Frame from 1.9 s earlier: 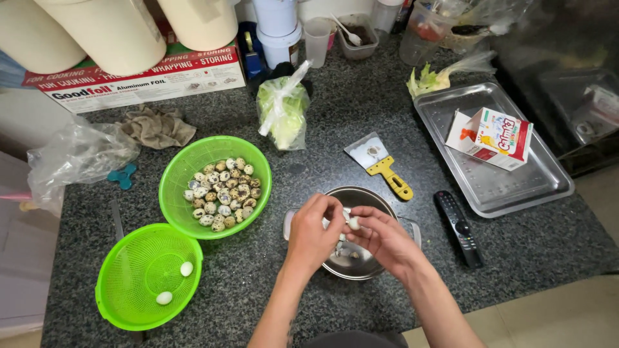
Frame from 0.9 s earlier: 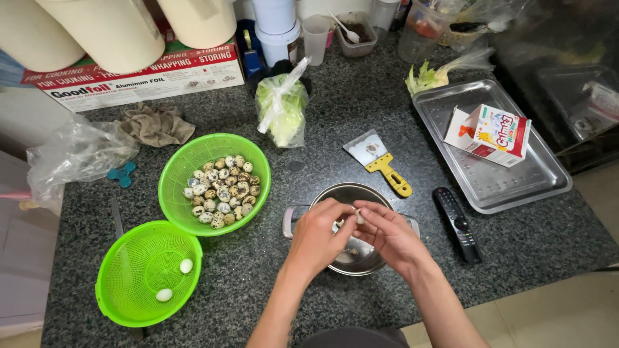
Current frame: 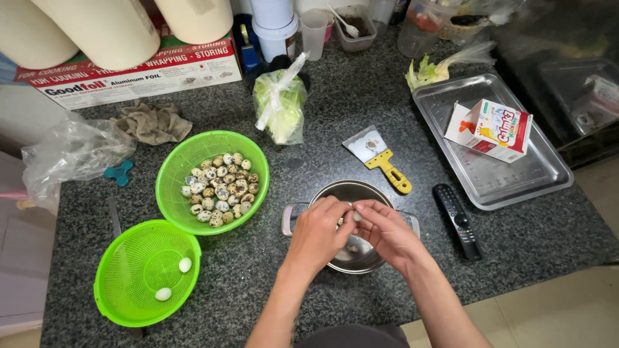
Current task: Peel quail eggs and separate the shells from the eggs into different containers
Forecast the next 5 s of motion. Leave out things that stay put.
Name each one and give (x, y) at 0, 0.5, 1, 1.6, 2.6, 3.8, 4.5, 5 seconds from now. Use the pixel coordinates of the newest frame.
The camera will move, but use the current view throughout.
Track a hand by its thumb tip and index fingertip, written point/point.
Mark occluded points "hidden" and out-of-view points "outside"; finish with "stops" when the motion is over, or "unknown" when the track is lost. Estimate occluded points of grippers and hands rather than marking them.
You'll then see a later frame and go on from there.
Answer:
left hand: (351, 215)/(350, 215) (349, 213)/(347, 213) (347, 208)/(344, 210) (341, 204)/(338, 206) (355, 215)/(355, 215) (356, 215)/(354, 216) (354, 216)/(353, 215) (351, 216)/(351, 219)

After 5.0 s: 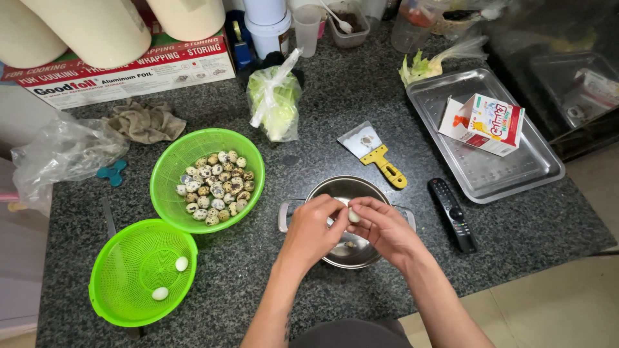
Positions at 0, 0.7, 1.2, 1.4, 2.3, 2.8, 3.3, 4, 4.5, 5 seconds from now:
left hand: (347, 212)/(347, 215) (341, 207)/(336, 213) (340, 211)/(343, 208) (345, 209)/(347, 208) (343, 211)/(340, 214) (342, 207)/(336, 215) (348, 211)/(346, 213) (344, 210)/(340, 216) (337, 206)/(334, 208) (331, 201)/(328, 203)

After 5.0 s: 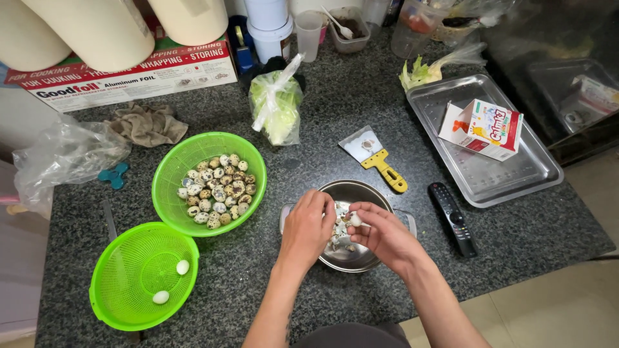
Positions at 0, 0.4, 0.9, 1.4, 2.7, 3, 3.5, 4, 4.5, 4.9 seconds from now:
left hand: (333, 205)/(330, 207) (352, 216)/(347, 213) (350, 217)/(351, 218) (350, 217)/(350, 218) (346, 217)/(342, 221) (346, 213)/(341, 219) (343, 212)/(340, 216) (339, 209)/(337, 211) (341, 210)/(336, 213) (356, 217)/(353, 218)

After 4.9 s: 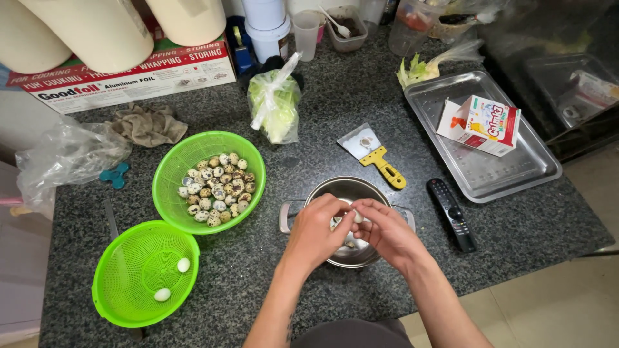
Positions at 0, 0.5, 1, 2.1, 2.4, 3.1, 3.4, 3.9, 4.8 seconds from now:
left hand: (354, 213)/(351, 214) (350, 213)/(347, 216) (343, 210)/(343, 209) (346, 213)/(343, 217) (343, 210)/(339, 213) (351, 215)/(349, 215) (349, 215)/(349, 216) (346, 212)/(341, 217) (352, 212)/(350, 211)

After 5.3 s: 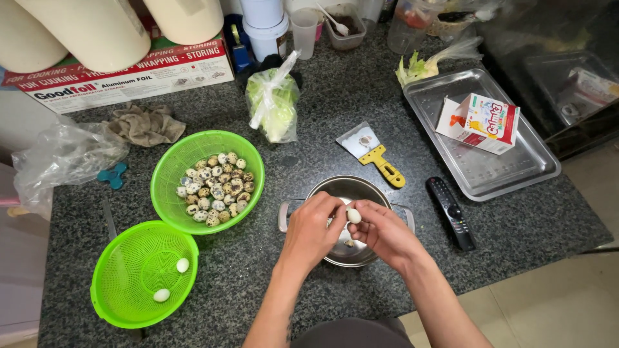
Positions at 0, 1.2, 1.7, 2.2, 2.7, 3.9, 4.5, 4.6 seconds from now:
white peeled quail egg: (354, 216) (352, 211) (326, 198) (148, 267) hidden hidden (161, 276) (161, 276)
left hand: (344, 208)/(342, 213) (351, 225)/(352, 191) (322, 205)/(313, 180) (155, 272)/(139, 257) (151, 258)/(150, 241) (201, 180)/(211, 167) (274, 246)/(273, 230) (280, 250)/(273, 230)
right hand: (357, 203)/(347, 206) (356, 214)/(354, 193) (365, 203)/(358, 193) (315, 212)/(309, 211) (286, 238)/(279, 233) (298, 219)/(294, 218) (306, 219)/(309, 241) (307, 216)/(312, 242)

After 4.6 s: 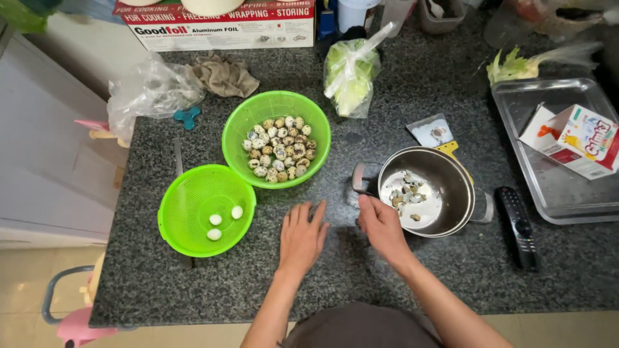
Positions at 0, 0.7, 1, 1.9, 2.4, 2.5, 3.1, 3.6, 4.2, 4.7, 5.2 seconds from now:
left hand: (327, 223)/(324, 203) (325, 210)/(324, 199) (328, 211)/(324, 196) (332, 209)/(327, 198) (332, 207)/(323, 198) (329, 210)/(325, 198) (328, 212)/(322, 204) (331, 209)/(327, 199) (332, 217)/(328, 201) (330, 218)/(322, 204) (327, 208)/(324, 193)
right hand: (363, 197)/(362, 223) (372, 192)/(367, 214) (374, 193)/(368, 213) (376, 191)/(369, 210) (372, 192)/(364, 211) (373, 191)/(365, 210) (378, 188)/(369, 207) (379, 189)/(371, 208) (379, 189)/(371, 209) (383, 188)/(375, 207) (398, 180)/(394, 205)

